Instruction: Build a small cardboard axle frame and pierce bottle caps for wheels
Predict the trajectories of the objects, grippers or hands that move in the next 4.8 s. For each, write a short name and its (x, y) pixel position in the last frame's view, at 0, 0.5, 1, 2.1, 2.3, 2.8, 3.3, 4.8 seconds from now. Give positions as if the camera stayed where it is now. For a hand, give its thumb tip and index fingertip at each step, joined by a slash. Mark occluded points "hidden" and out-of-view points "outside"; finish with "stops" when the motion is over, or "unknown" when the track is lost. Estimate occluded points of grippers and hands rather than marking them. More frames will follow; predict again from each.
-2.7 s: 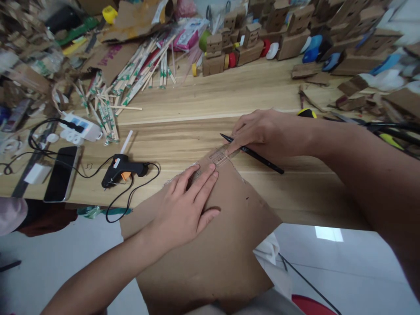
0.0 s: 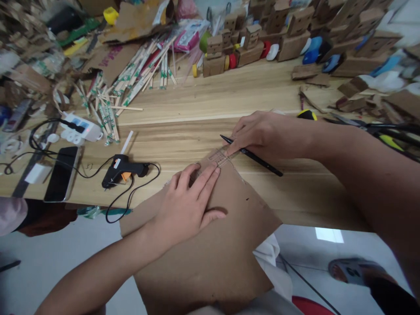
clear plastic ruler: (234, 146) (234, 146) (234, 146) (240, 144) (239, 144) (240, 144) (240, 143) (266, 112)
black marker pen: (251, 155) (250, 155) (251, 155) (250, 157) (257, 141) (237, 114) (233, 118) (282, 105)
left hand: (227, 214)/(217, 171) (226, 213)/(217, 170) (225, 213)/(217, 170) (226, 215)/(220, 169) (226, 215)/(220, 169) (227, 214)/(220, 170) (226, 214)/(221, 169) (219, 202)/(200, 152)
right hand: (239, 141)/(221, 157) (240, 141)/(221, 156) (239, 142)/(221, 157) (238, 143)/(216, 154) (223, 146)/(208, 144) (211, 137)/(219, 145) (211, 140)/(217, 146) (248, 124)/(249, 107)

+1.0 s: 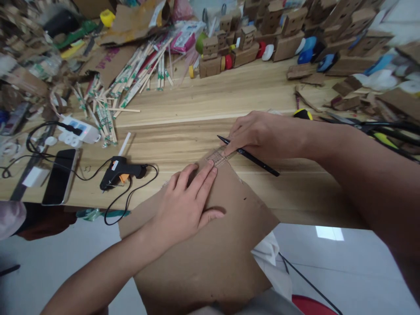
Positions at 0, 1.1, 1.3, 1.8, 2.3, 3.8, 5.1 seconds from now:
clear plastic ruler: (232, 146) (237, 144) (236, 144) (237, 144) (237, 143) (261, 112) (241, 136)
black marker pen: (248, 155) (247, 157) (254, 141) (233, 114) (230, 118) (277, 105) (245, 146)
left hand: (223, 213)/(215, 170) (224, 215)/(218, 170) (224, 215)/(218, 169) (225, 214)/(218, 170) (224, 214)/(218, 169) (217, 202)/(197, 153) (209, 193)/(200, 154)
right hand: (236, 142)/(219, 157) (235, 143)/(214, 154) (220, 147)/(205, 145) (208, 138)/(217, 145) (208, 140)/(215, 146) (243, 124)/(245, 108) (230, 146)/(226, 150)

